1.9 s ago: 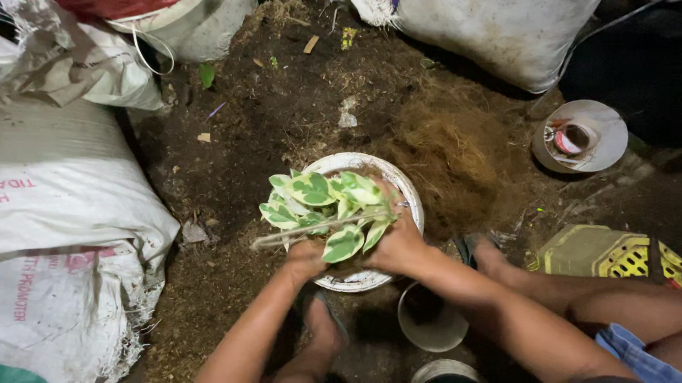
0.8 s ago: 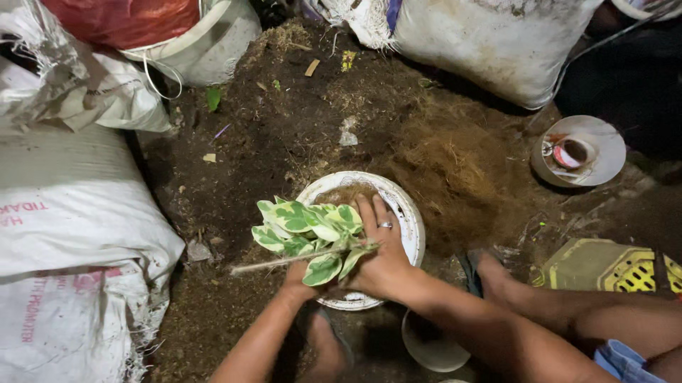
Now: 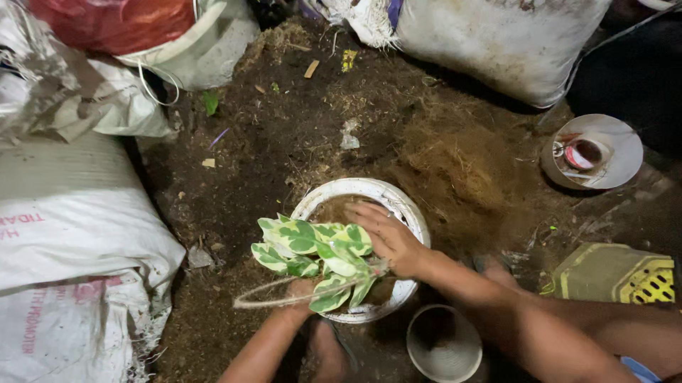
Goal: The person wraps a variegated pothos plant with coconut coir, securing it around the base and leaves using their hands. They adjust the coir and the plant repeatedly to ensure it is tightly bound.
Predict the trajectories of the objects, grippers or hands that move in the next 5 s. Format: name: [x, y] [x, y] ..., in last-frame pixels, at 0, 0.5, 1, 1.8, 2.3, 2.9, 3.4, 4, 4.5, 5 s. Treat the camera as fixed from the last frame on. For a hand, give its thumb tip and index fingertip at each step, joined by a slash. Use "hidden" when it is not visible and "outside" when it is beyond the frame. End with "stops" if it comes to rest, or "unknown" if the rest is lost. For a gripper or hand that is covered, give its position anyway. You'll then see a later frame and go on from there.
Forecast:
variegated pothos with coir-wrapped root ball and hoop: [325, 253] [341, 253] [337, 238] [332, 229] [227, 305] [236, 341] [225, 374] [243, 303] outside outside
left hand: [341, 275]/[337, 248] [347, 281]/[348, 251] [356, 265]/[349, 242] [350, 253]/[331, 225] [202, 329]/[197, 314] [206, 361]/[203, 347] [191, 380]/[174, 361] [239, 348]/[242, 317] outside/[262, 358] outside/[281, 375]
right hand: [367, 235]/[349, 215] [348, 254]/[335, 219] [347, 292]/[359, 238] [412, 234]/[420, 182] [507, 257]/[510, 259] [470, 344]/[468, 335] [465, 329]/[470, 324] [543, 291]/[538, 291] [340, 333]/[338, 320] outside

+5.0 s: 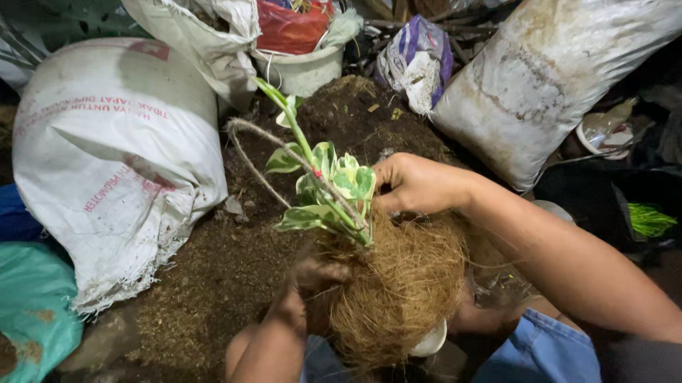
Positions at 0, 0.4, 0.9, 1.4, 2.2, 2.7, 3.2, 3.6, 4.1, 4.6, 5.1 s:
variegated pothos with coir-wrapped root ball and hoop: [378, 261] [335, 230] [302, 199] [324, 200] [332, 161] [383, 200] [336, 156] [408, 188] [349, 162] [397, 201] [353, 169]
left hand: [352, 270]/[355, 219] [306, 234]/[314, 204] [294, 216]/[306, 204] [326, 225]/[326, 202] [319, 208]/[326, 189] [377, 219]/[366, 173] [325, 172]/[327, 163] [399, 204]/[396, 186] [349, 172]/[345, 171] [372, 199]/[385, 185] [341, 175]/[339, 164]
right hand: [368, 210]/[354, 204] [389, 252]/[375, 230] [421, 261]/[418, 262] [430, 334]/[422, 317] [377, 290]/[377, 291] [414, 136]/[410, 132] [397, 284]/[387, 274] [476, 137]/[472, 133] [401, 276]/[393, 268] [429, 169]/[425, 170] [439, 241]/[427, 216]

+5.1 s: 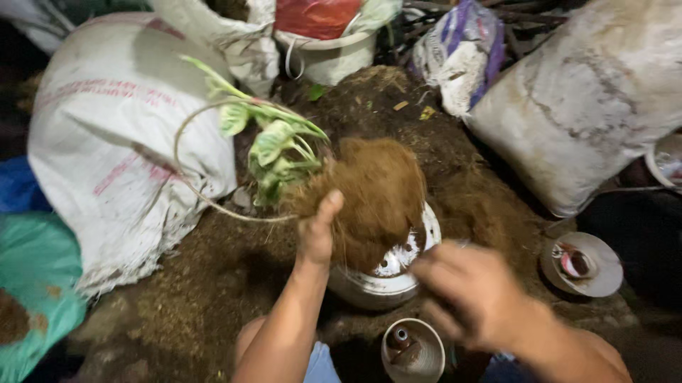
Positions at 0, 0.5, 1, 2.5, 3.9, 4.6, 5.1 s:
variegated pothos with coir-wrapped root ball and hoop: [352, 189] [378, 203] [380, 236] [341, 232] [291, 200] [253, 180] [283, 179]
left hand: [335, 197]/[338, 180] [347, 223]/[372, 210] [340, 250]/[354, 219] [314, 238]/[325, 198] [259, 198]/[285, 170] [204, 181]/[240, 150] [262, 195]/[263, 162]
right hand: [434, 299]/[422, 270] [374, 267]/[371, 262] [484, 199]/[475, 182] [384, 281]/[372, 265] [380, 246]/[373, 250] [379, 336]/[371, 326] [399, 359]/[384, 344]

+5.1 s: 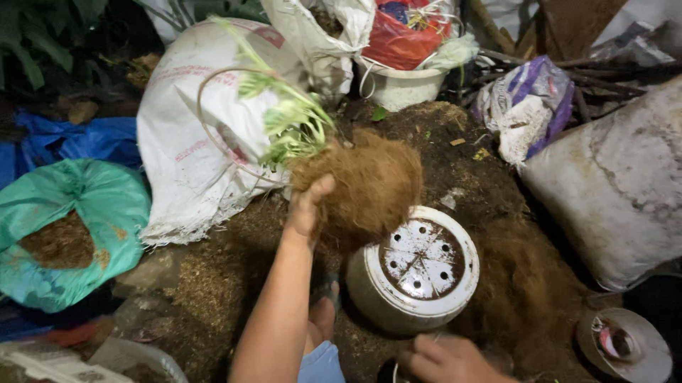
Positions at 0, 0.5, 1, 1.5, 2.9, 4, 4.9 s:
variegated pothos with coir-wrapped root ball and hoop: [346, 176] [444, 293] [406, 206] [429, 246] [443, 266] [447, 282] [418, 275]
left hand: [327, 184]/[331, 158] [420, 292]/[443, 246] [417, 217]/[401, 203] [441, 252]/[430, 231] [431, 276]/[443, 262] [424, 280]/[449, 250] [369, 280]/[401, 258]
right hand: [416, 373]/[405, 354] [472, 242]/[464, 231] [398, 345]/[388, 325] [491, 219]/[490, 213] [478, 221]/[469, 213] [454, 238]/[448, 237] [475, 247]/[460, 248]

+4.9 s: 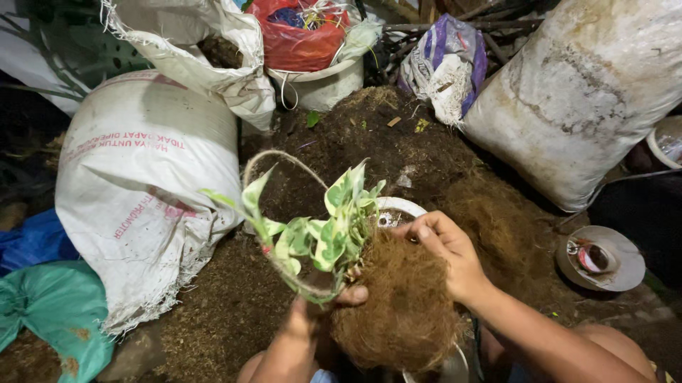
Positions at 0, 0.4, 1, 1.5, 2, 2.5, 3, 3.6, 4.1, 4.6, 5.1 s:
variegated pothos with coir-wrapped root ball and hoop: [378, 277] [388, 286] [381, 289] [351, 264] [358, 260] [376, 281] [347, 258] [377, 291] [391, 265] [390, 282] [354, 244]
left hand: [328, 301]/[360, 262] [339, 292]/[367, 257] [331, 262]/[355, 234] [324, 243]/[332, 217] [333, 250]/[344, 221] [357, 278]/[370, 244] [319, 246]/[339, 219] [347, 263]/[370, 235] [383, 274]/[374, 281] [365, 295]/[382, 248] [344, 250]/[364, 238]
right hand: [424, 228]/[411, 234] [430, 236]/[420, 237] [390, 259]/[385, 258] [440, 309]/[411, 289] [380, 301]/[376, 299] [425, 240]/[414, 231] [379, 323]/[374, 320] [406, 225]/[398, 216] [424, 209]/[417, 209] [406, 230]/[396, 234] [415, 328]/[401, 313]

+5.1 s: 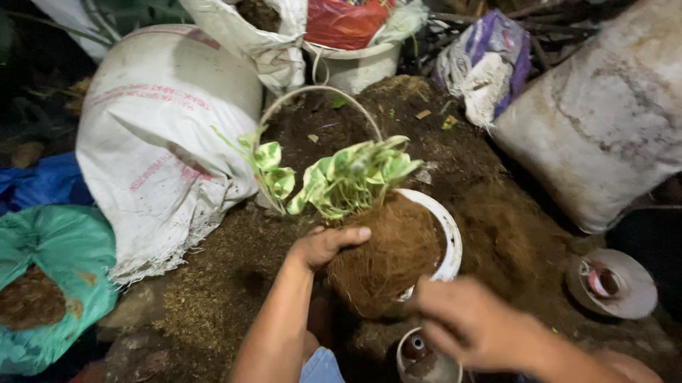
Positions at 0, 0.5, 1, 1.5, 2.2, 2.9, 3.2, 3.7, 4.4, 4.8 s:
variegated pothos with coir-wrapped root ball and hoop: [373, 229] [379, 221] [405, 248] [370, 211] [393, 222] [411, 249] [376, 216] [412, 257] [383, 239] [401, 263]
left hand: [363, 233]/[382, 225] [354, 228]/[381, 212] [389, 243]/[402, 237] [351, 197]/[380, 193] [373, 226]/[394, 214] [400, 252]/[408, 239] [380, 215]/[386, 212] [411, 271]/[418, 232] [378, 249]/[393, 224] [379, 259]/[401, 248]
right hand: [426, 321]/[415, 305] [395, 286]/[386, 279] [460, 210]/[451, 202] [421, 314]/[417, 310] [404, 317]/[394, 293] [421, 248]/[415, 245] [393, 332]/[389, 328] [443, 211]/[438, 208] [444, 300]/[419, 256] [419, 255]/[405, 245]

